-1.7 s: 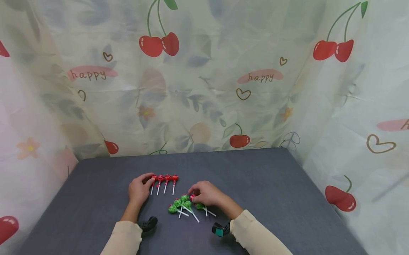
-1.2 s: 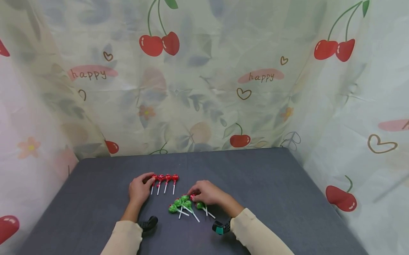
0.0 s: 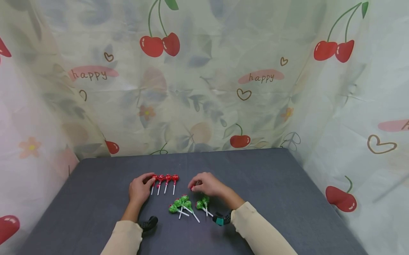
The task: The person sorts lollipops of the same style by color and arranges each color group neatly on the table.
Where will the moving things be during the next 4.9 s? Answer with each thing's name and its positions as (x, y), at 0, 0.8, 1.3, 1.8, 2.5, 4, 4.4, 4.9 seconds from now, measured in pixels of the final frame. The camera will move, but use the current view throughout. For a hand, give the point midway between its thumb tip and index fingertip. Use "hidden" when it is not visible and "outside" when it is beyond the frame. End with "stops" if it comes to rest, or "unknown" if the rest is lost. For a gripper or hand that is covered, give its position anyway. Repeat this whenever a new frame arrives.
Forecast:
red lollipop: (192, 188) (191, 178) (187, 177) (184, 178) stops
right hand: (191, 186) (189, 176) (186, 173) (183, 174) stops

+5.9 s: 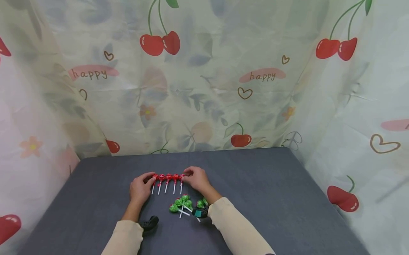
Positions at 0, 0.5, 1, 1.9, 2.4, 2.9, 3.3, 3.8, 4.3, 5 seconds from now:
green lollipop: (205, 202) (205, 202) (205, 202) (206, 202) (208, 202) (208, 200) (209, 193) (208, 181) (204, 177) (204, 177)
right hand: (184, 174) (189, 173) (198, 185) (204, 197) (205, 198) (205, 196) (207, 189) (207, 177) (203, 172) (203, 173)

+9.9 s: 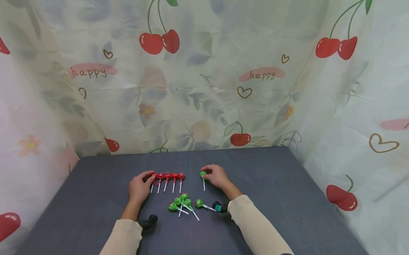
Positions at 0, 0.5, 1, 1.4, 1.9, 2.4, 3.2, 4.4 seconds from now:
right hand: (202, 172) (204, 171) (207, 172) (207, 173) (201, 172) (202, 172) (201, 184) (196, 201)

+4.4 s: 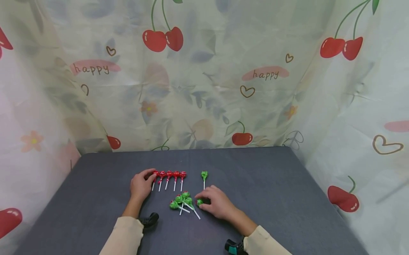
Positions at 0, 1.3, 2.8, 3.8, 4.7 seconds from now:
green lollipop: (201, 203) (212, 177) stops
right hand: (197, 200) (209, 174) (210, 171) stops

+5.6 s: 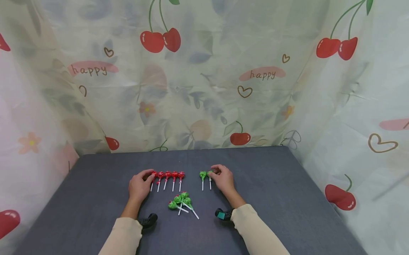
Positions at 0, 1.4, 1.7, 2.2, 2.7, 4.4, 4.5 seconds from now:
green lollipop: (188, 202) (188, 202) (188, 202) (187, 201) (188, 201) (214, 171) (214, 171)
right hand: (210, 169) (197, 186) (191, 192) (187, 198) (187, 199) (212, 166) (213, 166)

